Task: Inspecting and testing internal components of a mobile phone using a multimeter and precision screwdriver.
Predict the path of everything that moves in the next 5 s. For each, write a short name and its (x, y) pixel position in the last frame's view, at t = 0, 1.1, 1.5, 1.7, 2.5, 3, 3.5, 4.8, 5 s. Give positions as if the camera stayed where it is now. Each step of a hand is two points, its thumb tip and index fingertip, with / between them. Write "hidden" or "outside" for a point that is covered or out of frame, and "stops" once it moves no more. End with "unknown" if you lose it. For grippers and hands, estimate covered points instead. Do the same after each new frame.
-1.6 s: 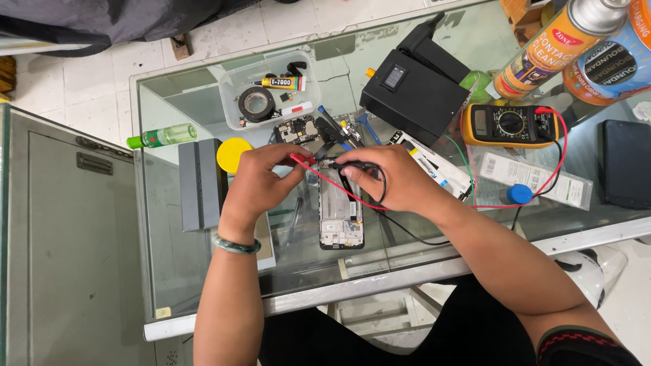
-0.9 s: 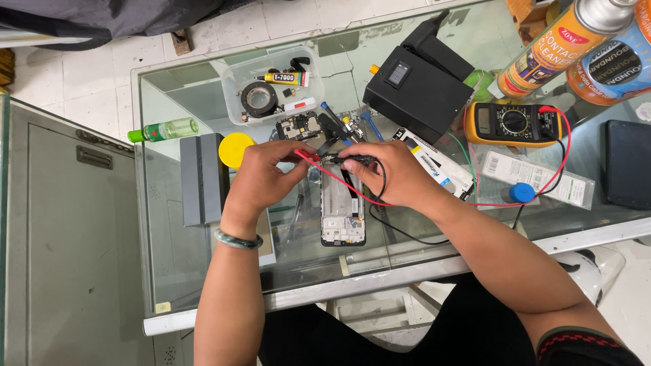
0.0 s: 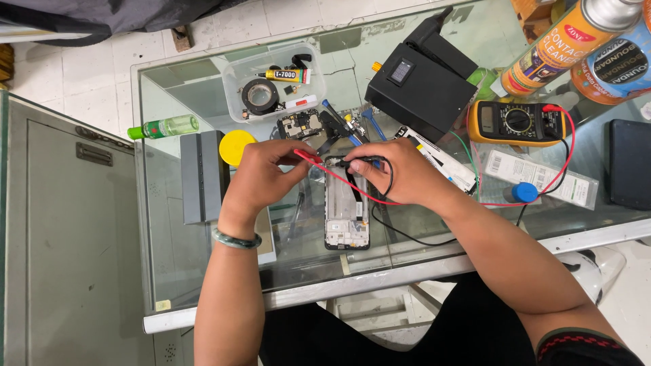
red multimeter probe: (307, 158) (373, 159) (340, 151) (347, 151) (359, 155) (409, 140) (392, 144) (374, 139) (374, 139)
black multimeter probe: (354, 161) (385, 171) (396, 165) (397, 163) (408, 146) (416, 136) hidden (406, 150) (406, 150)
opened phone frame: (347, 205) (347, 205) (347, 205) (347, 205) (355, 217) (356, 216) (330, 196) (314, 186) (325, 174)
black precision screwdriver with pink cap: hidden (278, 156) (278, 156) (278, 156) (278, 156) (278, 156) (278, 156) (409, 112) (405, 131)
left hand: (310, 166)/(315, 152) (360, 168)/(370, 153) (335, 181)/(330, 170) (349, 184)/(331, 174) (358, 184)/(362, 182) (380, 200)/(338, 170) (345, 214)/(317, 168) (344, 191)/(329, 120) (347, 185)/(324, 111)
right hand: (353, 164)/(347, 165) (403, 167)/(390, 175) (398, 159)/(393, 157) (399, 151)/(396, 150) (373, 173)/(370, 166) (427, 155)/(431, 150) (406, 155)/(405, 154) (403, 121)/(399, 106) (405, 137)/(398, 127)

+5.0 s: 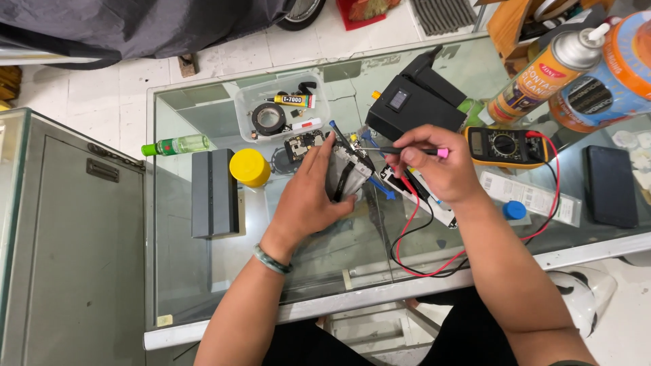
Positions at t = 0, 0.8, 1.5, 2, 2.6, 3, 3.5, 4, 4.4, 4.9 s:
opened phone frame: (344, 180) (356, 210) (354, 216) (355, 218) (355, 216) (358, 216) stops
black precision screwdriver with pink cap: (405, 150) (390, 169) (366, 206) (361, 210) (361, 211) (364, 217) (365, 220) stops
left hand: (351, 200)/(331, 132) (364, 191)/(366, 165) (286, 176)/(362, 150) (289, 180)/(363, 155) (292, 183)/(364, 156) (294, 184)/(371, 159) (299, 180)/(377, 166) (298, 181)/(378, 168) (300, 184)/(379, 170) (304, 186)/(382, 168)
right hand: (404, 156)/(398, 147) (388, 170)/(383, 160) (376, 215)/(372, 206) (369, 221)/(367, 209) (369, 222)/(366, 211) (368, 229)/(367, 218) (374, 233)/(370, 223) (376, 234)/(372, 225) (376, 228)/(373, 230) (379, 228)/(374, 233)

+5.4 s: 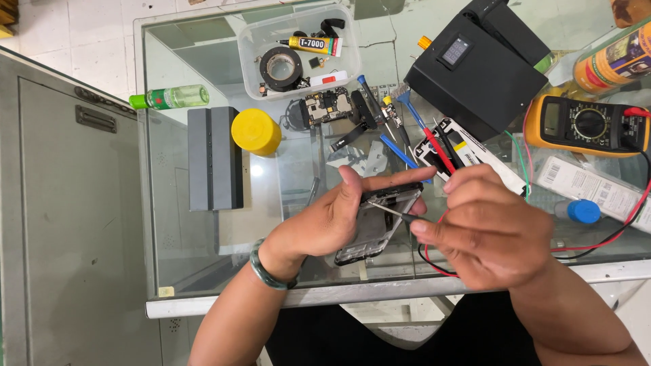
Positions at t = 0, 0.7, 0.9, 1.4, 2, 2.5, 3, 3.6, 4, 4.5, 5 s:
opened phone frame: (374, 224) (371, 224) (373, 227) (370, 233) (381, 257) (384, 269) (392, 238) (392, 249) (389, 267) (384, 272) (380, 270)
black precision screwdriver with pink cap: (412, 218) (411, 215) (414, 218) (414, 197) (425, 249) (476, 256) (441, 234) (453, 215) (452, 212) (458, 214) (457, 223)
left hand: (348, 167)/(429, 176) (350, 160)/(429, 172) (357, 165)/(429, 177) (353, 161)/(426, 180) (353, 180)/(440, 238) (354, 175)/(439, 259) (349, 166)/(426, 187) (345, 174)/(443, 183) (349, 181)/(439, 208) (348, 179)/(442, 235) (342, 173)/(431, 251)
right hand: (423, 233)/(417, 231) (429, 227)/(412, 223) (428, 231)/(418, 228) (428, 205)/(422, 199) (423, 269)/(427, 258) (472, 265)/(479, 262) (462, 238)/(450, 229) (474, 216)/(464, 209) (480, 215)/(460, 210) (485, 216)/(468, 211) (479, 230)/(463, 222)

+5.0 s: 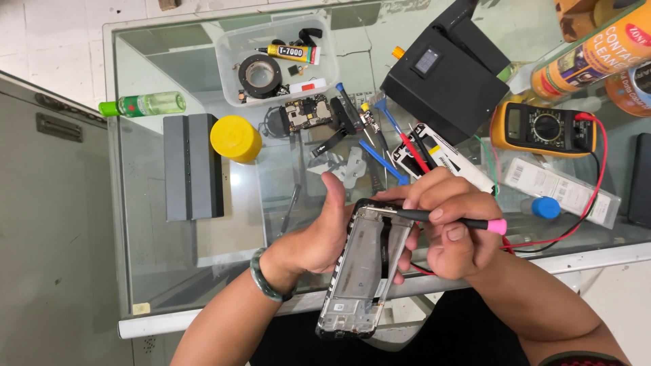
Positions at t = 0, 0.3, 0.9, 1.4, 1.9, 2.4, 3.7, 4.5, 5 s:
opened phone frame: (364, 268) (360, 262) (362, 252) (361, 253) (364, 243) (363, 243) (357, 238) (362, 262) (371, 251)
black precision screwdriver with pink cap: (435, 218) (432, 216) (433, 208) (425, 209) (423, 214) (416, 183) (414, 223) (419, 259) (408, 273)
left hand: (325, 175)/(412, 247) (327, 167)/(410, 230) (324, 160)/(414, 200) (332, 157)/(405, 209) (344, 156)/(403, 189) (337, 154)/(407, 177) (338, 164)/(401, 177) (341, 203)/(421, 228) (348, 194)/(427, 209)
right hand: (455, 223)/(440, 217) (451, 222)/(437, 214) (452, 211)/(443, 203) (444, 211)/(431, 203) (426, 216)/(411, 207) (431, 176)/(415, 179) (420, 237)/(406, 221) (434, 263)/(420, 262) (424, 288)/(411, 276)

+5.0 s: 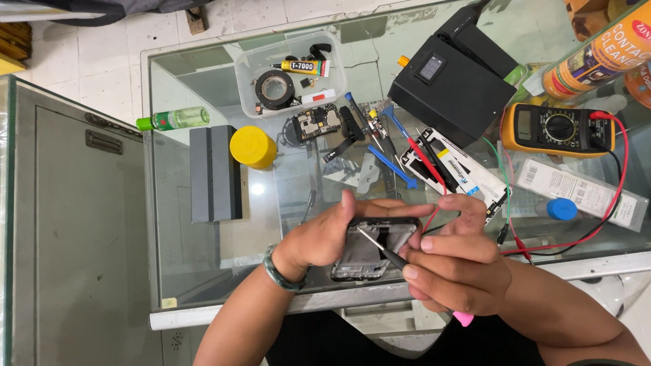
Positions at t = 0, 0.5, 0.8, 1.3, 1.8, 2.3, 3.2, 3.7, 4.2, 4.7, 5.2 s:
opened phone frame: (372, 249) (371, 255) (375, 259) (374, 264) (372, 269) (372, 264) (379, 227) (378, 224) (290, 190) (299, 190) (322, 206)
black precision screwdriver with pink cap: (409, 270) (429, 219) (426, 211) (427, 212) (412, 219) (422, 192) (375, 185) (387, 183) (359, 178) (363, 168) (352, 172)
left hand: (348, 194)/(428, 210) (344, 195)/(422, 220) (353, 191)/(423, 245) (354, 195)/(418, 269) (357, 192)/(409, 254) (354, 176)/(415, 232) (329, 154)/(392, 178) (323, 150)/(391, 173) (209, 126)/(309, 115) (229, 125)/(323, 122) (259, 131)/(358, 142)
right hand: (424, 284)/(412, 273) (439, 229)/(422, 224) (440, 221)/(423, 216) (440, 226)/(422, 220) (440, 227)/(423, 219) (454, 196)/(438, 191) (364, 192)/(368, 199) (373, 194)/(380, 203) (363, 192)/(367, 201) (363, 189)/(363, 172) (372, 197)/(371, 188)

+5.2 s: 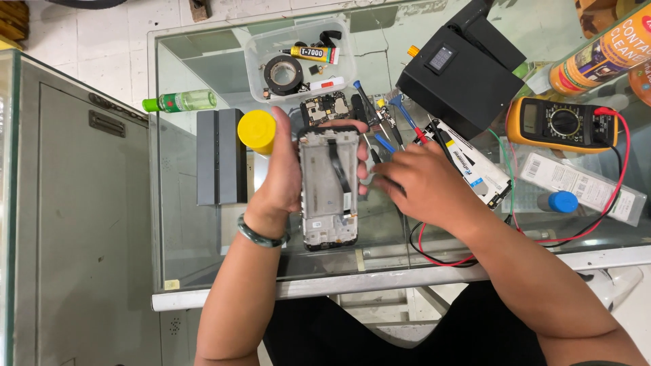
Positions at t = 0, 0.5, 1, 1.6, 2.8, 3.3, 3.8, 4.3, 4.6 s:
opened phone frame: (330, 188) (362, 209) (295, 178) (315, 182) (356, 207) (359, 211) (362, 215) (366, 218) (368, 224)
left hand: (269, 110)/(367, 126) (315, 128)/(394, 145) (216, 102)/(322, 109) (246, 104)/(347, 120) (311, 130)/(381, 144) (336, 147)/(375, 151) (345, 151)/(378, 154) (317, 148)/(406, 156) (318, 148)/(412, 160)
right hand: (377, 182)/(376, 174) (379, 169)/(373, 154) (401, 141)/(395, 137) (365, 189)/(356, 182) (363, 173)/(360, 165) (366, 174)/(365, 170) (368, 177)/(370, 172) (388, 209)/(376, 177) (377, 226)/(357, 188)

